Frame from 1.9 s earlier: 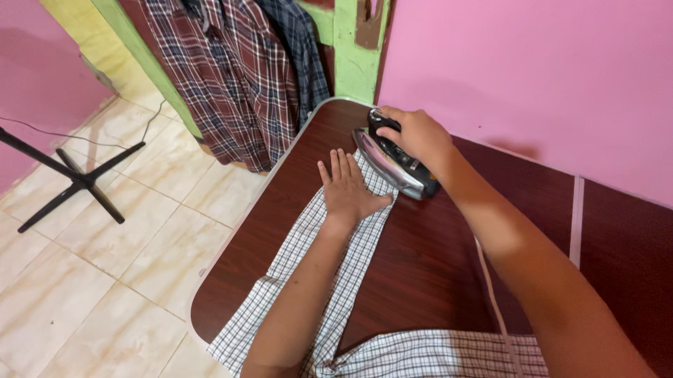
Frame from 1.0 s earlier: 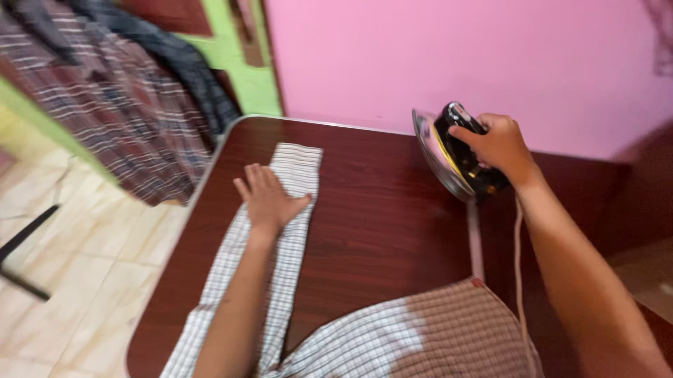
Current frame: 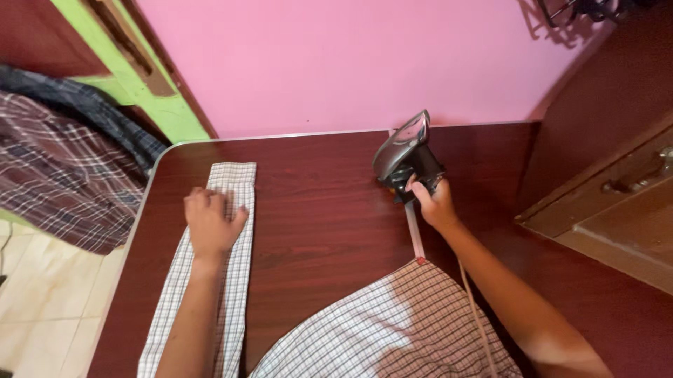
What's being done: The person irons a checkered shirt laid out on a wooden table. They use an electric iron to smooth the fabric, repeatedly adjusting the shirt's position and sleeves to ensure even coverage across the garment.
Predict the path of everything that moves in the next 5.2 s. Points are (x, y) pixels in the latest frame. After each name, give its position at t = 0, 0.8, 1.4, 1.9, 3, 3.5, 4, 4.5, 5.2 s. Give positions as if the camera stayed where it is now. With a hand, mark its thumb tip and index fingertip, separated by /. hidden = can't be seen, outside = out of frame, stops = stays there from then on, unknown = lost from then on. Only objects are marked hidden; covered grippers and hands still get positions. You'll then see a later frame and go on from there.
white checkered shirt: (368, 334) (368, 334) (338, 309) (320, 258) (324, 290) (325, 268) (321, 267) (330, 265) (313, 268)
left hand: (243, 206)/(226, 199) outside/(176, 346) (138, 271)/(140, 266) (134, 167)/(134, 161) (180, 281)/(157, 261) (116, 174)/(116, 178) (182, 218)/(188, 199) (148, 253)/(157, 233) (154, 317)/(156, 303)
right hand: (417, 185)/(413, 184) (414, 288)/(401, 258) (391, 213)/(390, 211) (362, 147)/(364, 146) (398, 276)/(400, 274) (391, 176)/(394, 173) (240, 198)/(214, 168) (272, 162)/(261, 155) (368, 259)/(358, 238)

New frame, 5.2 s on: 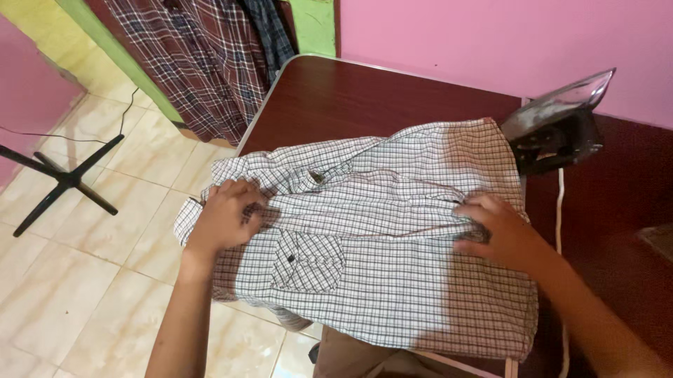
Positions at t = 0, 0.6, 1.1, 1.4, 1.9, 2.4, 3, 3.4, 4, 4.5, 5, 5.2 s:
white checkered shirt: (373, 231) (384, 236) (382, 230) (382, 247) (377, 245) (374, 243) (363, 240) (347, 230) (382, 228) (386, 230) stops
left hand: (256, 218)/(259, 207) (319, 152)/(322, 145) (323, 134)/(314, 122) (345, 151)/(332, 129) (328, 143)/(325, 135) (321, 141)/(322, 123) (220, 154)/(213, 148) (220, 163)/(221, 152) (289, 135)/(278, 127) (294, 143)/(282, 132) (306, 138)/(286, 117) (343, 158)/(329, 131)
right hand: (463, 241)/(459, 217) (458, 232)/(473, 212) (483, 212)/(482, 196) (496, 243)/(493, 235) (511, 229)/(520, 209) (516, 224)/(538, 192) (352, 179)/(354, 164) (312, 136)/(318, 113) (378, 128)/(390, 124) (382, 124)/(389, 122) (367, 131)/(374, 108) (345, 157)/(350, 132)

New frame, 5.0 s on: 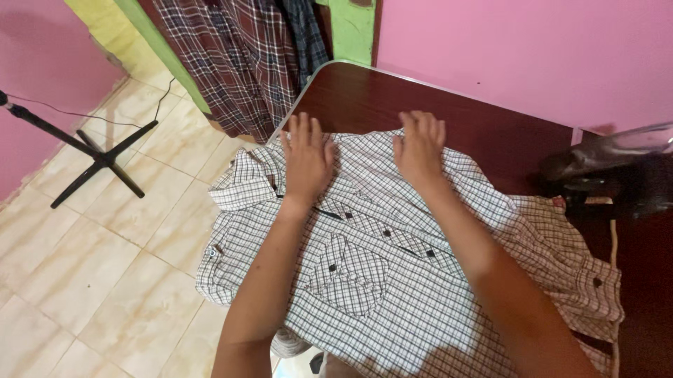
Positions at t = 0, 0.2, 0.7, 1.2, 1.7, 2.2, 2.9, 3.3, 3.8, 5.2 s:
black and chrome electric iron: (612, 173) (612, 173) (612, 173) (612, 173) (612, 173) (612, 173) (612, 173) (612, 173) (612, 173) outside
white checkered shirt: (410, 247) (410, 247) (410, 247) (410, 247) (406, 248) (399, 250) (386, 254) (389, 252) (401, 250) (404, 245)
left hand: (332, 141)/(314, 119) (368, 165)/(356, 136) (364, 179)/(332, 133) (357, 179)/(346, 140) (395, 223)/(401, 220) (420, 204)/(423, 190) (425, 214)/(421, 175) (431, 215)/(420, 170) (451, 205)/(445, 165) (352, 160)/(339, 136)
right hand: (395, 139)/(404, 116) (370, 164)/(377, 139) (438, 227)/(446, 192) (507, 279)/(517, 249) (515, 292)/(511, 282) (505, 262)/(507, 246) (518, 205)/(512, 202) (471, 223)/(484, 196) (543, 240)/(556, 237) outside

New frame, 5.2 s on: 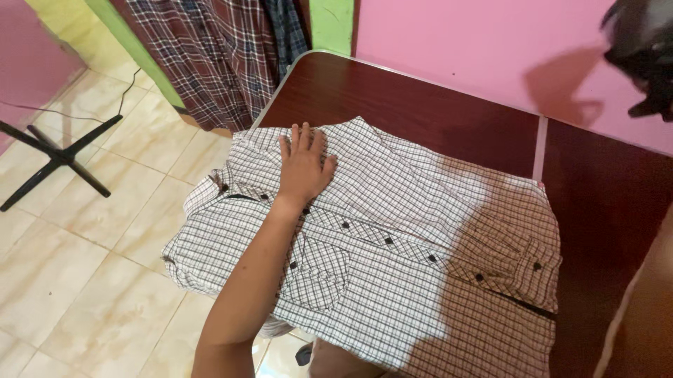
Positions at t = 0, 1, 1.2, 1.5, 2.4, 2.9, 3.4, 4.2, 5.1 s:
black and chrome electric iron: (644, 53) (296, 151) (318, 161) (359, 171) (329, 161) (328, 168) (331, 168) (336, 170) (343, 156)
white checkered shirt: (384, 242) (368, 245) (374, 250) (401, 261) (400, 258) (406, 269) stops
left hand: (330, 157)/(316, 132) (261, 162)/(227, 144) (267, 165)/(236, 146) (298, 168)/(267, 149) (257, 134)/(260, 127) (278, 169)/(272, 138) (280, 170)/(272, 137) (280, 171)/(272, 137) (288, 152)/(284, 132)
right hand: (651, 48)/(652, 50) (275, 123)/(301, 125) (300, 135)/(320, 133) (343, 144)/(363, 144) (308, 142)/(331, 143) (305, 151)/(330, 146) (311, 146)/(309, 117) (314, 149)/(305, 126) (325, 130)/(321, 105)

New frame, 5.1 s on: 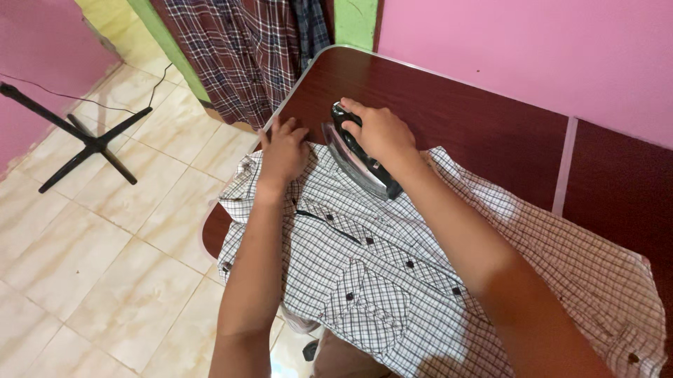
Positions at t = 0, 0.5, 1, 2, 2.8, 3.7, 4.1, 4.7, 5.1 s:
black and chrome electric iron: (360, 153) (365, 164) (389, 194) (419, 181) (429, 185) (457, 191) (489, 198) (449, 181) (457, 199)
left hand: (306, 147)/(304, 127) (312, 140)/(305, 120) (312, 140)/(305, 121) (312, 142)/(305, 124) (377, 193)/(362, 143) (375, 195)/(359, 141) (376, 194)/(358, 141) (400, 215)/(385, 160) (399, 220)/(385, 158)
right hand: (343, 127)/(341, 101) (346, 140)/(340, 114) (375, 175)/(365, 150) (414, 149)/(418, 125) (422, 153)/(424, 128) (453, 159)/(458, 135) (483, 166)/(490, 140) (445, 152)/(446, 127) (451, 170)/(455, 145)

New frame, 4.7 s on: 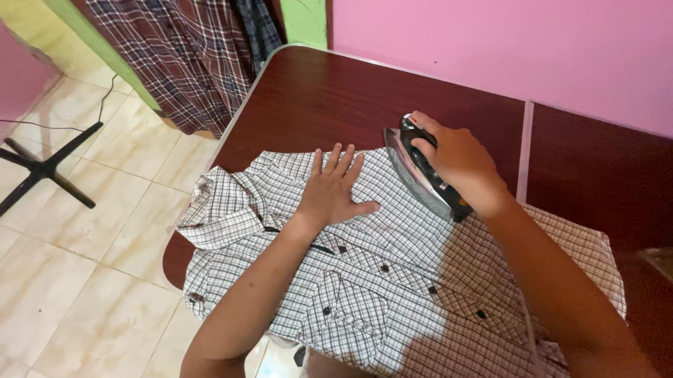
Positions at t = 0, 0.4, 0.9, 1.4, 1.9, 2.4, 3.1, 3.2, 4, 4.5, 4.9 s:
black and chrome electric iron: (425, 171) (435, 188) (432, 181) (444, 200) (368, 183) (378, 205) (417, 225) (424, 228) (452, 237) (467, 197) (418, 205)
left hand: (380, 210)/(358, 154) (380, 215)/(357, 153) (377, 214)/(356, 152) (340, 163)/(338, 142) (301, 154)/(306, 137) (300, 155)/(306, 139) (301, 150)/(306, 138) (302, 150)/(306, 138) (299, 147)/(304, 135) (299, 147)/(303, 134) (361, 206)/(348, 148)
right hand: (418, 142)/(416, 116) (426, 160)/(427, 133) (426, 153)/(427, 127) (435, 177)/(437, 146) (352, 175)/(352, 146) (362, 202)/(351, 178) (411, 225)/(391, 195) (417, 231)/(398, 199) (446, 237)/(431, 205) (455, 168)/(466, 152) (409, 181)/(412, 157)

